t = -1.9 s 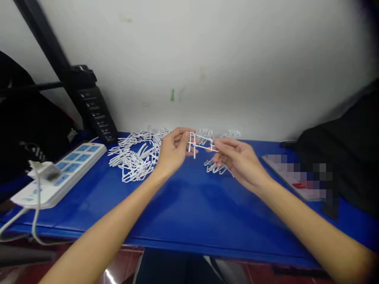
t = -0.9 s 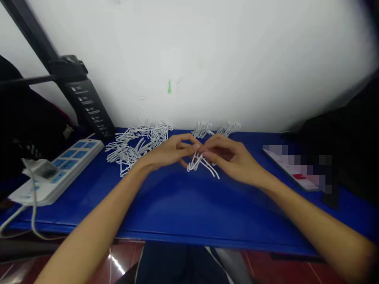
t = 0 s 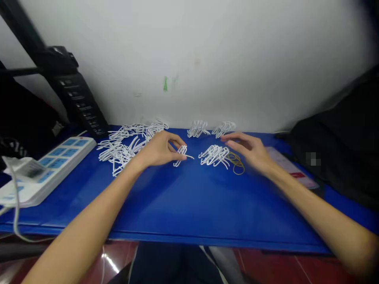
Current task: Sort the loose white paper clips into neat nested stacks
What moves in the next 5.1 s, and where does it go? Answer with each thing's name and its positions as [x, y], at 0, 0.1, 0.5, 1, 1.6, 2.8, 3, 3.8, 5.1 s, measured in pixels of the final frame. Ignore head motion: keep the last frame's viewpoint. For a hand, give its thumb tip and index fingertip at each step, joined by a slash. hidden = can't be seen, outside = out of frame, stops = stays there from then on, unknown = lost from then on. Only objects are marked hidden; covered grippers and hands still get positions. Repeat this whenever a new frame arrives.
small bunch of white clips: [181, 155] [184, 154] [192, 152] hidden hidden hidden hidden hidden hidden
left hand: [188, 159]/[186, 148] [191, 160]/[190, 149] [199, 158]/[199, 147] [211, 161]/[209, 150] [211, 168]/[206, 157] [196, 166]/[200, 158] [198, 168]/[201, 160] [208, 174]/[208, 160] [211, 168]/[208, 158]
right hand: [226, 142]/[222, 138] [224, 153]/[219, 141] [214, 163]/[212, 148] [217, 166]/[209, 147] [218, 163]/[213, 142] [220, 167]/[213, 147] [219, 167]/[212, 148] [215, 169]/[209, 150] [218, 170]/[211, 152]

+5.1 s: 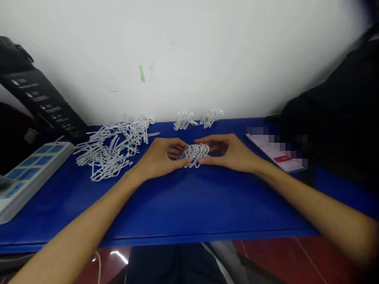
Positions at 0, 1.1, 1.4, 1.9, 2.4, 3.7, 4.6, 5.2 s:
left hand: [194, 162]/[191, 152] [196, 162]/[193, 154] [195, 166]/[195, 150] [196, 164]/[196, 148] [197, 165]/[196, 148] [204, 165]/[198, 148] [186, 168]/[181, 154] [149, 131]/[145, 132]
right hand: [201, 164]/[194, 145] [200, 164]/[194, 149] [200, 165]/[194, 146] [200, 167]/[196, 143] [203, 168]/[196, 145] [207, 161]/[198, 143] [224, 150]/[220, 150] [218, 152]/[215, 153]

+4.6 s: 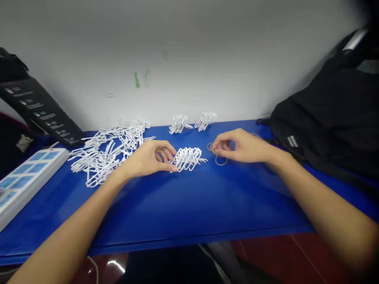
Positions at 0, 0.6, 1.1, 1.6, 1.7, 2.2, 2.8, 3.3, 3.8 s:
small bunch of white clips: hidden hidden hidden hidden hidden [140, 135] [154, 150] stops
left hand: [181, 172]/[176, 157] [144, 136]/[141, 137] [144, 141]/[140, 145] [126, 117]/[124, 124] [121, 115]/[121, 124] [140, 126]/[137, 132] [154, 138]/[148, 144] [164, 146]/[157, 141] [153, 156]/[162, 145]
right hand: [217, 152]/[214, 153] [211, 155]/[209, 156] stops

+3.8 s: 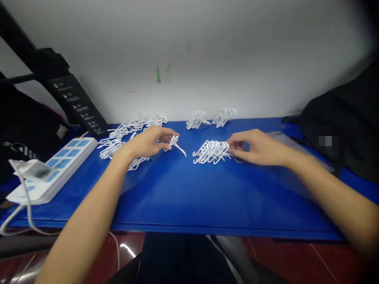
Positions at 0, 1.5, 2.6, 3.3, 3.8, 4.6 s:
stack of nested white clips: [211, 151] [211, 151] [217, 148] [199, 142] [195, 145] [199, 145]
small bunch of white clips: [174, 144] [185, 152] hidden hidden hidden hidden
yellow rubber band: hidden hidden hidden [243, 154] [233, 141] hidden
left hand: [172, 148]/[181, 138] [188, 162]/[194, 148] [234, 165]/[224, 142] [218, 138]/[211, 131] [200, 127]/[210, 133] [205, 135]/[206, 126]
right hand: [230, 151]/[230, 153] [230, 152]/[228, 153] [230, 151]/[225, 141] [251, 162]/[246, 158] [234, 140]/[236, 141] [213, 153]/[217, 147]

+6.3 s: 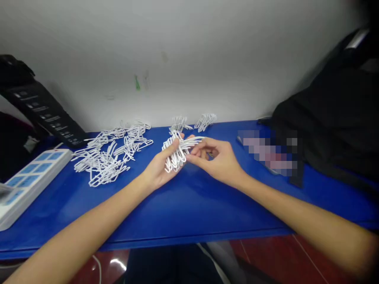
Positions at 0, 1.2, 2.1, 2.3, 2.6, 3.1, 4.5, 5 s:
stack of nested white clips: [176, 152] [181, 158] [178, 161] [179, 161] [178, 162] [175, 160] stops
left hand: [179, 139]/[185, 134] [192, 153]/[191, 147] [183, 156]/[196, 144] [183, 156]/[196, 144] [183, 156]/[196, 144] [186, 152]/[194, 144] [187, 152]/[187, 142] [192, 153]/[191, 144]
right hand: [185, 159]/[192, 155] [198, 154]/[199, 155] [199, 157]/[201, 159] [200, 158]/[202, 158] [200, 158]/[204, 161] [196, 161]/[203, 166] [187, 167]/[191, 129] [186, 164]/[185, 137]

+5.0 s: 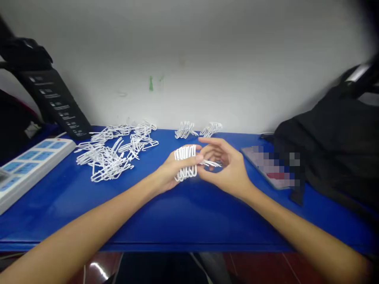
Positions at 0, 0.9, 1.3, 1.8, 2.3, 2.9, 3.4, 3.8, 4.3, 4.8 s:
stack of nested white clips: [186, 163] [165, 147] [164, 148] [165, 149] [160, 147] [145, 135] [137, 130] [140, 132] [141, 132] [144, 137]
left hand: [205, 158]/[202, 149] [169, 135]/[174, 129] [168, 134]/[173, 130] [172, 136]/[175, 130] [165, 129]/[166, 125] [144, 120]/[147, 111] [134, 113]/[137, 109] unknown
right hand: [197, 169]/[198, 142] [173, 153]/[187, 133] [177, 157]/[174, 154] [174, 159]/[170, 158] [167, 161]/[159, 163] [145, 146]/[145, 152] [145, 141]/[147, 133] [161, 127]/[153, 127] [156, 124]/[161, 127] [168, 124]/[163, 126]

